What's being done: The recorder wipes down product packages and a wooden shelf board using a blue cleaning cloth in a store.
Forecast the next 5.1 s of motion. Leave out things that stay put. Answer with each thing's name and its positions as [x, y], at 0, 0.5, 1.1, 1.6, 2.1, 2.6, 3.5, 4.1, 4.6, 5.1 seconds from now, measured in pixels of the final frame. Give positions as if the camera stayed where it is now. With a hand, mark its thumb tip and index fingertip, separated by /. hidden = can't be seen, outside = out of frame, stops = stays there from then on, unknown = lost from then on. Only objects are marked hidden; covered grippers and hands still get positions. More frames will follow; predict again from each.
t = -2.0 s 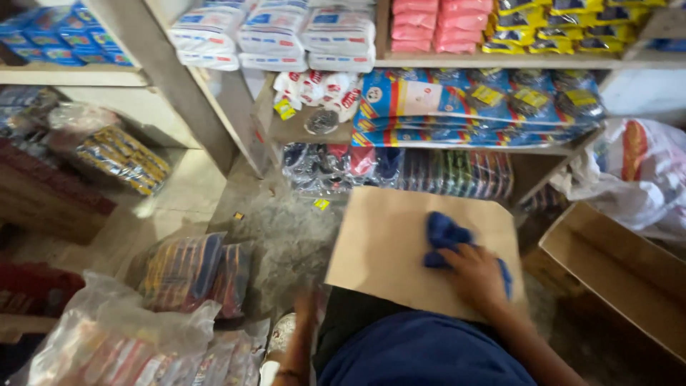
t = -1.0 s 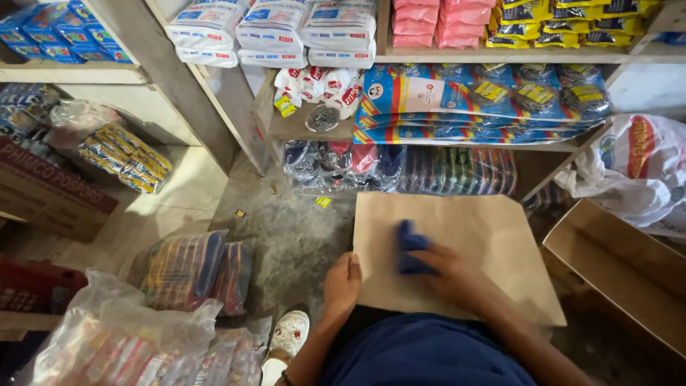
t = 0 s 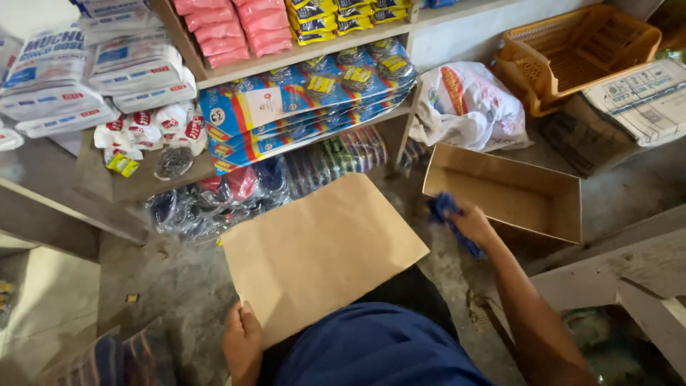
blue cleaning cloth: [450, 218] [276, 297] [378, 212] [378, 214] [324, 267] [388, 228] [347, 180] [408, 204] [352, 226] [353, 223]
right hand: [448, 217]/[445, 213] [304, 304]/[285, 297] [388, 241]/[384, 220] [387, 240]/[382, 220] [349, 284]/[336, 277] [397, 253]/[392, 234] [355, 193]/[354, 187] [416, 217]/[418, 211] [358, 253]/[353, 235] [358, 251]/[354, 233]

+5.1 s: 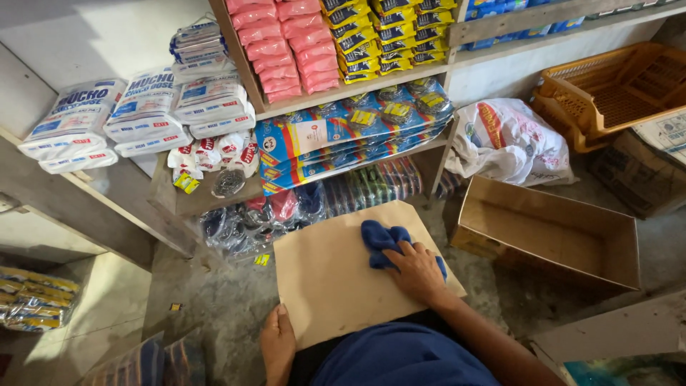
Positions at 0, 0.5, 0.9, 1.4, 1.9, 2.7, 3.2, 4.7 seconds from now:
blue cleaning cloth: [385, 242] [287, 306] [275, 309] [365, 231] [379, 237] [382, 216] [410, 252] [365, 170]
left hand: [283, 313]/[284, 309] [264, 314]/[288, 308] [256, 321]/[276, 308] [282, 316]/[280, 314] [319, 286]/[298, 267] [319, 285]/[295, 269] [322, 288]/[297, 269] [321, 290]/[301, 273]
right hand: [388, 269]/[385, 253] [310, 337]/[296, 329] [297, 332]/[285, 325] [377, 246]/[372, 242] [385, 261]/[381, 247] [382, 233]/[386, 221] [410, 280]/[407, 261] [377, 196]/[373, 172]

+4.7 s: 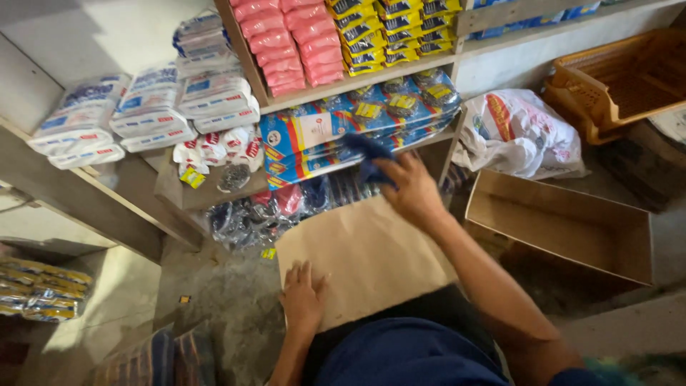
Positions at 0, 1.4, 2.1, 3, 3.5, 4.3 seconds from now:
blue cleaning cloth: [371, 159] [364, 201] [390, 221] [403, 240] [403, 233] [409, 228]
thin tan shelf board: [362, 259] [347, 241] [353, 265] [357, 259] [354, 265] [361, 253]
left hand: [328, 279]/[307, 263] [359, 198]/[354, 168] [339, 272]/[324, 252] [342, 275]/[327, 255] [316, 324]/[309, 306] [320, 284]/[292, 252]
right hand: [383, 185]/[379, 161] [358, 178]/[351, 183] [378, 243]/[389, 227] [403, 260]/[411, 235] [406, 250]/[414, 228] [412, 249]/[420, 228]

